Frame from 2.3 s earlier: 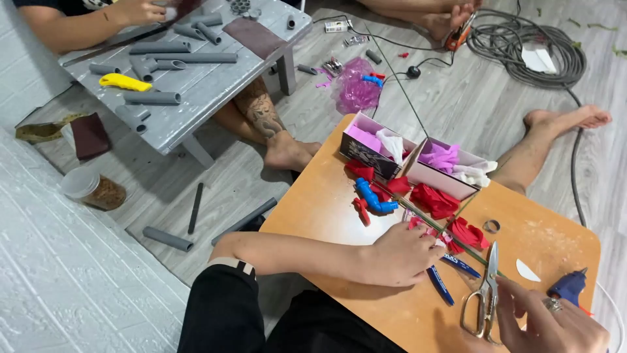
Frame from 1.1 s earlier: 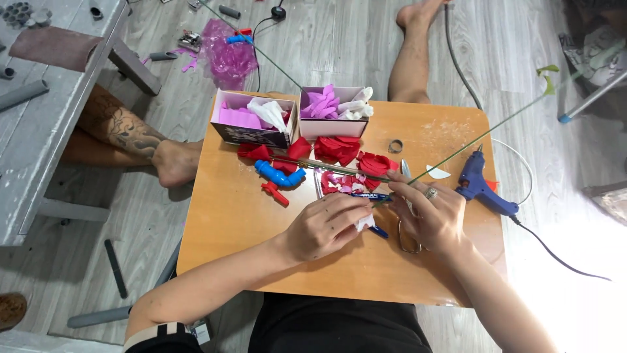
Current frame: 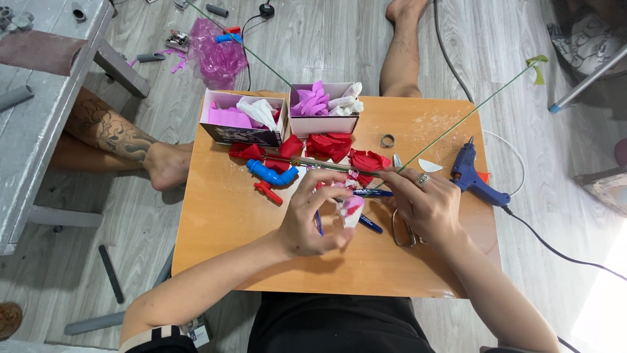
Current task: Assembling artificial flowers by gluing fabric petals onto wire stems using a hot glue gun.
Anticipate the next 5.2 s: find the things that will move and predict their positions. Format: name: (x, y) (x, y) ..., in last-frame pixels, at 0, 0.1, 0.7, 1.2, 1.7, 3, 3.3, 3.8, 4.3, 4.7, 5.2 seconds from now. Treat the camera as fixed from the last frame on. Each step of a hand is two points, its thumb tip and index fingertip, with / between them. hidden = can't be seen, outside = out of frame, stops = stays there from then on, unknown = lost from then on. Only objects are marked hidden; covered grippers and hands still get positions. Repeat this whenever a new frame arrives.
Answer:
pink and white fabric flower on green wire stem: (352, 208) (352, 208) (355, 196) (356, 196) (359, 197) (359, 197) (350, 180) (350, 179) (344, 172) (344, 172) (349, 177)
blue hot glue gun: (469, 174) (469, 174) (469, 174) (469, 174) (469, 174) (469, 174) (469, 174) (467, 173) (497, 131) (439, 155) (416, 182)
left hand: (358, 233)/(351, 194) (361, 228)/(345, 203) (360, 211)/(348, 201) (352, 197)/(349, 194) (349, 198)/(348, 192) (349, 201)/(350, 192) (341, 187)/(340, 178) (342, 185)/(342, 175) (337, 179)/(335, 169) (336, 179)/(334, 169) (338, 185)/(339, 175)
right hand: (391, 176)/(385, 179) (392, 176)/(386, 179) (397, 174)/(391, 175) (402, 172)/(394, 176) (404, 171)/(397, 172) (420, 169)/(421, 154) (494, 170)/(499, 149) (477, 198)/(483, 178) (491, 148)/(475, 137) (437, 165)/(424, 163) (409, 193)/(398, 201)

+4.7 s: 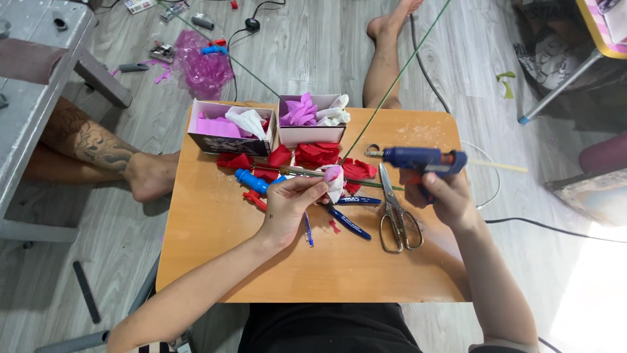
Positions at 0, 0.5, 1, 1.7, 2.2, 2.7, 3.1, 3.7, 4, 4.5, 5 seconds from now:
blue hot glue gun: (423, 163) (400, 189) (397, 200) (390, 209) (381, 212) (378, 215) (371, 216) stops
right hand: (422, 172)/(409, 171) (397, 199)/(387, 207) (387, 206)/(387, 197) (385, 202)/(386, 201) (386, 222)/(380, 200) (377, 216)/(377, 200) (374, 218)/(372, 200) (380, 209)/(372, 200) (377, 213)/(371, 200) (384, 207)/(376, 201) (380, 212)/(377, 205)

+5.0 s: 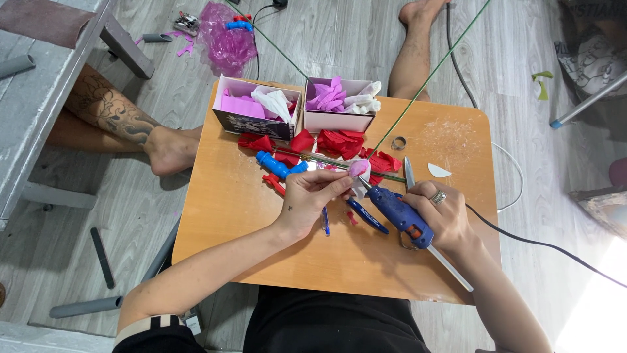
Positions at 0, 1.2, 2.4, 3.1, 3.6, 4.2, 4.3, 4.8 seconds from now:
right hand: (405, 209)/(402, 201) (404, 231)/(410, 199) (410, 204)/(401, 192) (421, 207)/(404, 191) (407, 206)/(398, 196) (413, 202)/(406, 192) (411, 199)/(406, 191) (406, 216)/(412, 196)

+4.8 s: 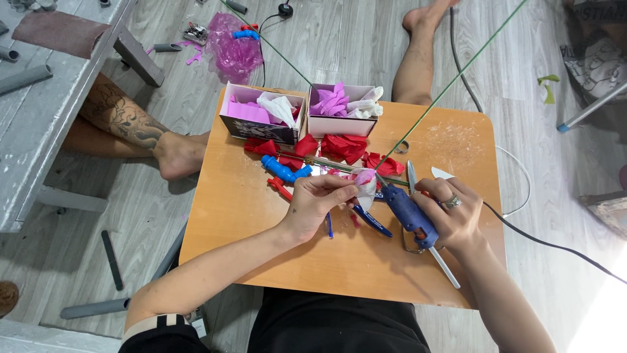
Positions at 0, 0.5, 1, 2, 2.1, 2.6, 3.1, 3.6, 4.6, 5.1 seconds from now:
blue hot glue gun: (409, 215) (408, 216) (407, 216) (402, 220) (404, 218) (401, 219) (399, 223) (401, 220) (407, 217) (408, 219)
right hand: (408, 219)/(414, 199) (413, 215)/(409, 199) (409, 209)/(409, 200) (413, 207)/(404, 203) (412, 206)/(404, 201) (407, 208)/(401, 202) (409, 212)/(402, 207) (406, 210)/(401, 203) (405, 238)/(406, 202) (403, 244)/(403, 207)

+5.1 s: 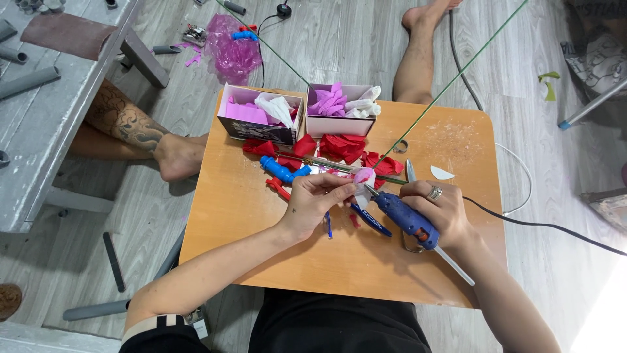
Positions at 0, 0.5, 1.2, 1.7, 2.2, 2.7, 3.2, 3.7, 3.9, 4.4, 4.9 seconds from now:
pink and white fabric flower on green wire stem: (363, 180) (363, 181) (362, 180) (364, 183) (365, 183) (361, 181) (365, 184) (365, 183) (364, 182) (370, 192) (382, 217)
blue hot glue gun: (407, 219) (411, 211) (403, 217) (406, 214) (408, 212) (425, 180) (448, 165) (466, 166) (468, 169) (472, 174) (472, 174)
left hand: (354, 189)/(354, 179) (353, 187)/(354, 179) (353, 188)/(354, 179) (355, 190)/(355, 181) (354, 190)/(355, 181) (352, 186)/(353, 177) (354, 190)/(356, 180) (354, 190)/(357, 181) (354, 189)/(356, 181) (359, 197)/(362, 189) (370, 223)/(375, 213)
right hand: (402, 244)/(401, 206) (412, 239)/(410, 199) (418, 205)/(406, 201) (421, 202)/(408, 200) (417, 194)/(406, 198) (417, 185)/(436, 178) (466, 189)/(464, 165) (491, 180)/(485, 166) (494, 188)/(488, 172) (444, 159)/(424, 160) (429, 169)/(419, 176)

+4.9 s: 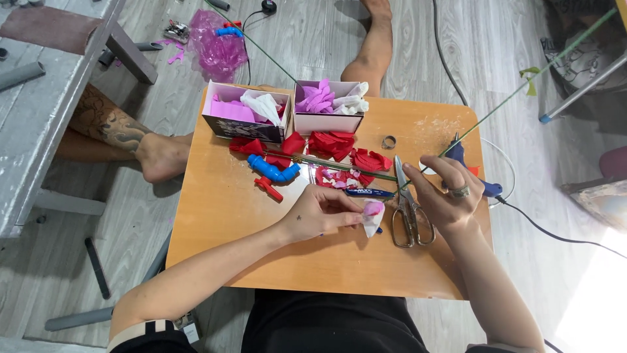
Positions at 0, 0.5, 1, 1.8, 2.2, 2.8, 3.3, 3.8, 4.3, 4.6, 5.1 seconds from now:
pink and white fabric flower on green wire stem: (372, 215) (377, 258) (376, 275) (379, 176) (378, 175) (368, 179) stops
left hand: (361, 220)/(365, 211) (356, 226)/(367, 222) (363, 241)/(370, 236) (335, 184)/(349, 179) (336, 185)/(352, 177) (340, 187)/(351, 181) (351, 192)/(352, 182) (347, 189)/(348, 186) (350, 190)/(344, 188) (348, 189)/(344, 187) (349, 189)/(342, 181)
right hand: (418, 166)/(408, 173) (385, 194)/(388, 196) (369, 212)/(367, 208) (390, 185)/(385, 181) (385, 184)/(387, 181) (378, 189)/(381, 183) (369, 193)/(375, 186) (371, 191)/(376, 187) (372, 192)/(377, 189) (374, 193)/(379, 186) (475, 153)/(493, 122)

